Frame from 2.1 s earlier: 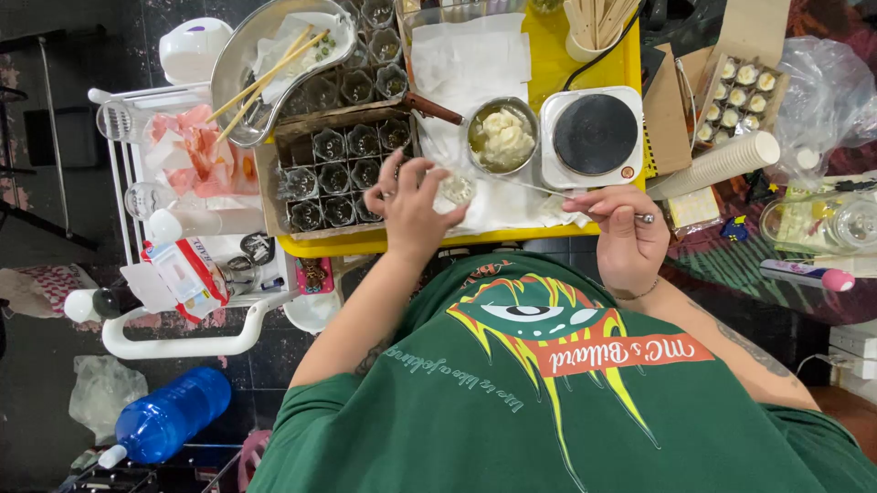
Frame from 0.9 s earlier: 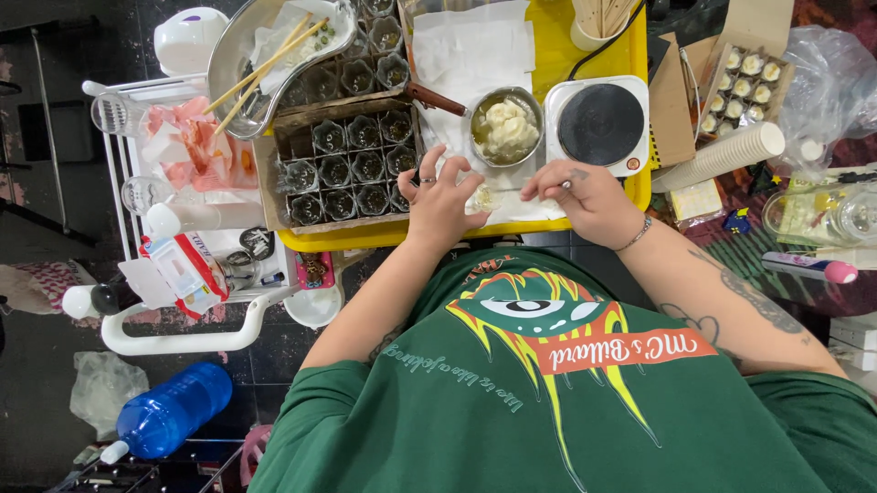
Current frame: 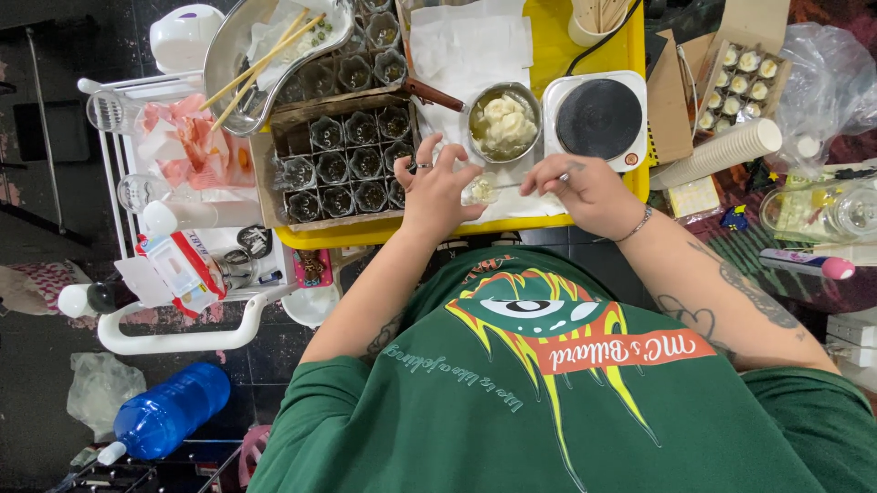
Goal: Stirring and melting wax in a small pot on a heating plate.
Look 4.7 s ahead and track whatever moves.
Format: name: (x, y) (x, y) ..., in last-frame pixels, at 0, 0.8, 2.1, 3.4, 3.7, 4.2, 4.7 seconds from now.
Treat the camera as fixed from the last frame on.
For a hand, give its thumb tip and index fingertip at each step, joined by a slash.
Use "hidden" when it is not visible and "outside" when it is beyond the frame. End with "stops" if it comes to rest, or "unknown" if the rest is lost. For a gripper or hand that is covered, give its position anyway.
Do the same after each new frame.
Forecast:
long thin metal stirring spoon: (521, 185) (529, 187) (536, 202) (540, 190) (539, 196) (540, 197) (540, 210)
right hand: (548, 185)/(539, 186) (557, 189)/(559, 198) (567, 206)/(564, 215) (585, 190)/(578, 199) (584, 192)/(579, 205) (590, 190)/(582, 199) (588, 213)/(577, 221)

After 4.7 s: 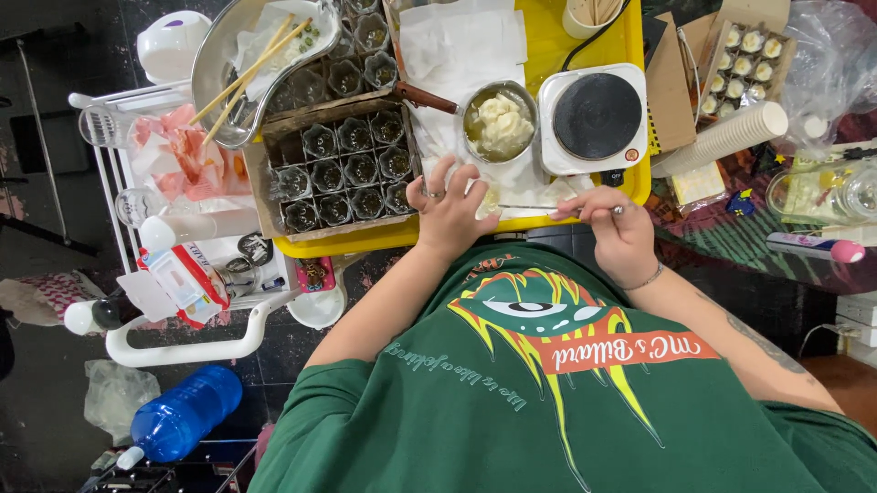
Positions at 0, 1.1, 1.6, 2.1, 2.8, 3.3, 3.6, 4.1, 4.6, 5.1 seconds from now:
long thin metal stirring spoon: (547, 208) (529, 169) (522, 173) (531, 181) (536, 183) (530, 198) (524, 211) (518, 205) (511, 198) (546, 182)
right hand: (595, 210)/(584, 218) (571, 154)/(571, 169) (554, 160)/(553, 172) (571, 168)/(570, 180) (586, 174)/(577, 179) (567, 202)/(565, 210) (555, 222)/(556, 226) (544, 210)/(546, 215) (537, 212)/(537, 213) (598, 176)/(595, 184)

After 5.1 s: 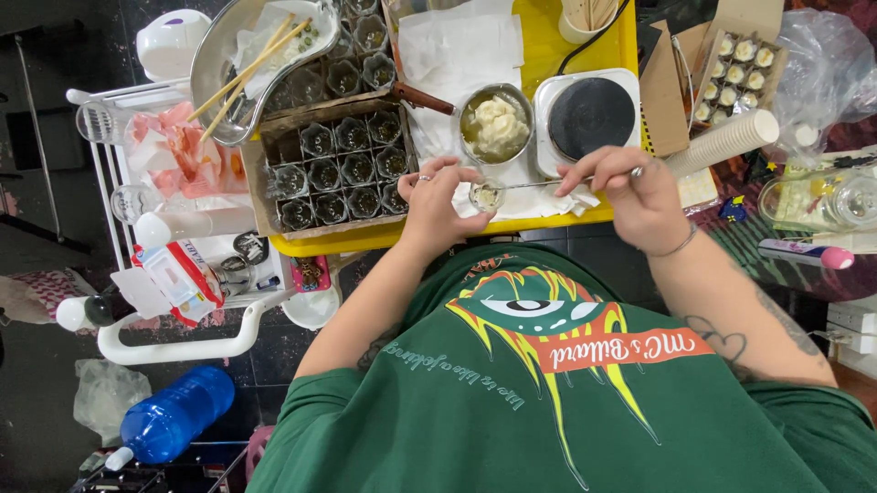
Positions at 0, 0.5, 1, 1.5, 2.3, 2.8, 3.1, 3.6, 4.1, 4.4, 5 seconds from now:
small faceted glass cup: (485, 196) (486, 215) (489, 216) (488, 219) (489, 216) (481, 197) (473, 185) (486, 134) hidden hidden hidden
long thin metal stirring spoon: (554, 182) (542, 180) (542, 180) (546, 174) (541, 171) (535, 200) (533, 174) (548, 134) (561, 142) (557, 142) (547, 157)
left hand: (488, 211)/(473, 179) (483, 240)/(479, 204) (485, 239)/(482, 205) (483, 244)/(482, 208) (486, 241)/(486, 203) (487, 218)/(475, 184) (483, 202)/(469, 165) (463, 163)/(472, 118) (467, 144)/(482, 111) (461, 144)/(479, 108) (482, 111)/(485, 111)
right hand: (606, 177)/(602, 185) (588, 156)/(590, 166) (584, 148)/(585, 162) (600, 125)/(592, 142) (587, 137)/(586, 153) (577, 187)/(583, 203) (579, 171)/(576, 177) (602, 132)/(584, 138) (613, 146)/(595, 151) (604, 148)/(587, 153) (579, 169)/(566, 176)

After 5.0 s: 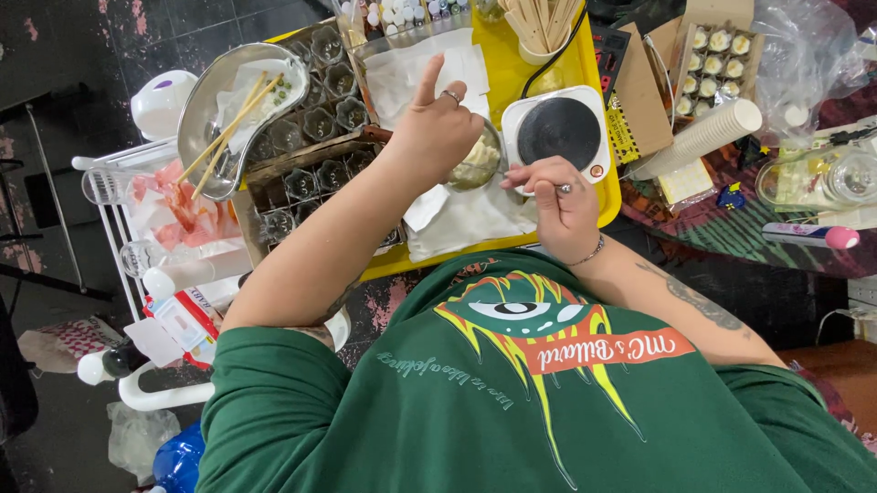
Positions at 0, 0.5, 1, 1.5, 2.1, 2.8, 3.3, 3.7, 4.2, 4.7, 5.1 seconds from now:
small faceted glass cup: hidden hidden (430, 147) (359, 180) (247, 200) stops
long thin metal stirring spoon: (507, 173) (507, 174) (507, 177) (523, 161) (535, 174) (555, 172) (572, 187) (582, 190) (588, 185) (599, 194) (603, 180)
small steel wax pot with wooden handle: (470, 155) (470, 155) (470, 155) (470, 155) (470, 155) (470, 155) (479, 150) (480, 146) (472, 115) (488, 168) (495, 154)
left hand: (449, 134)/(452, 134) (446, 142)/(450, 134) (444, 175)/(432, 132) (409, 195)/(383, 164) (300, 197)/(264, 186) (371, 184)/(338, 150) (422, 163)/(399, 139) (432, 171)/(403, 159) (441, 167)/(408, 182) (451, 215)/(417, 227) (456, 210)/(420, 224)
right hand: (538, 181)/(528, 188) (536, 180)/(529, 188) (539, 186)/(532, 190) (566, 164)/(559, 163) (574, 178)/(567, 176) (603, 188)/(595, 180) (625, 211)/(612, 203) (634, 214)/(622, 207) (643, 212)/(630, 204) (651, 220)/(640, 208) (683, 212)/(662, 198)

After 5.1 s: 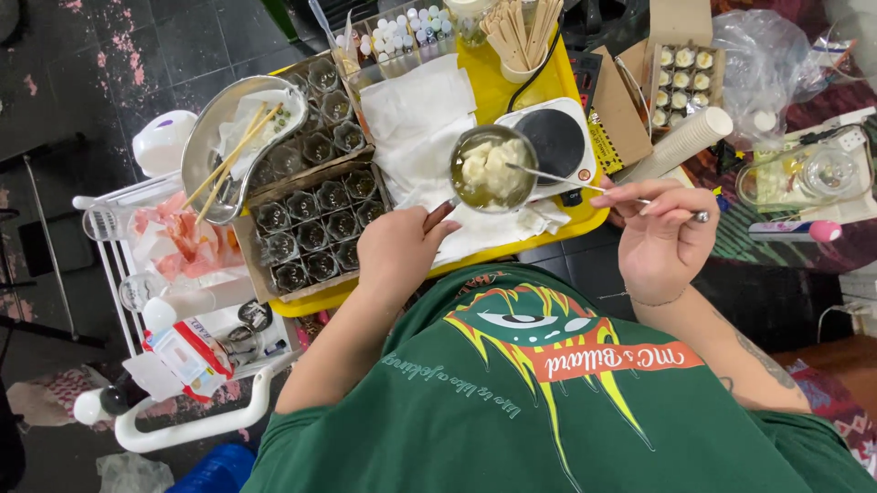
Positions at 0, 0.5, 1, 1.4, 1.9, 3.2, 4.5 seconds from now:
long thin metal stirring spoon: (600, 189) (589, 153) (541, 145) (490, 130) (500, 154) (560, 107) (560, 107)
small steel wax pot with wooden handle: (493, 168) (510, 140) (495, 147) (483, 152) (486, 146) (544, 123) (544, 123)
left hand: (458, 224)/(422, 240) (487, 193)/(457, 213) (481, 199)/(455, 220) (485, 213)/(470, 234) (514, 215)/(509, 231) (461, 199)/(488, 215) (445, 209)/(467, 226)
right hand: (679, 216)/(658, 204) (665, 167)/(647, 162) (620, 154)/(609, 150) (555, 119)/(557, 121) (536, 121)/(532, 128) (541, 190)/(565, 175) (547, 203)/(579, 190)

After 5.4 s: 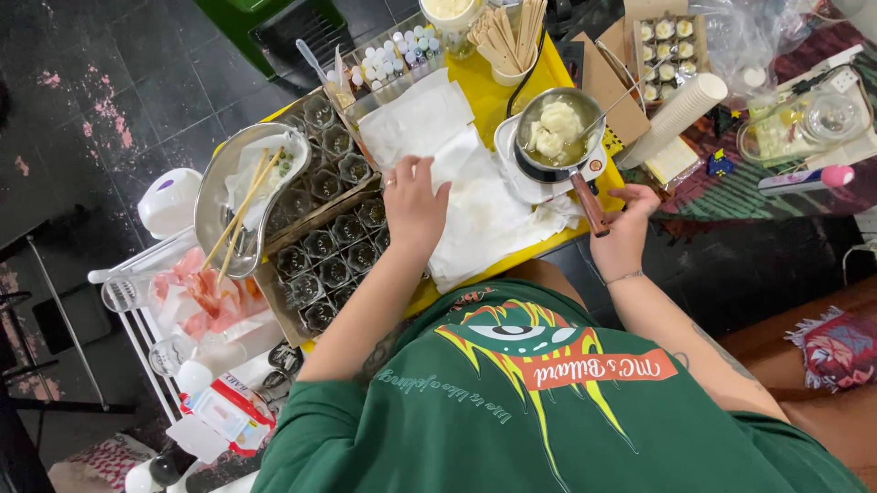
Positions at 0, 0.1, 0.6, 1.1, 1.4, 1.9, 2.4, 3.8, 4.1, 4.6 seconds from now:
folded white paper towel: (460, 226) (460, 226) (453, 225) (482, 230) (500, 206) (473, 228) (491, 222) (493, 238) (504, 237) (507, 250)
left hand: (449, 186)/(431, 160) (447, 181)/(428, 148) (437, 225)/(429, 211) (462, 218)/(456, 218) (438, 201)/(461, 191) (381, 204)/(442, 183) (398, 225)/(439, 189) (448, 284)/(465, 224) (473, 279)/(485, 227) (492, 191)/(479, 139)
right hand: (593, 208)/(625, 189) (596, 215)/(632, 202) (515, 254)/(512, 242) (488, 225)/(480, 215) (512, 206)/(510, 190) (505, 243)/(474, 215) (515, 195)/(491, 190) (515, 208)/(495, 205) (520, 203)/(499, 205) (520, 223)/(500, 217)

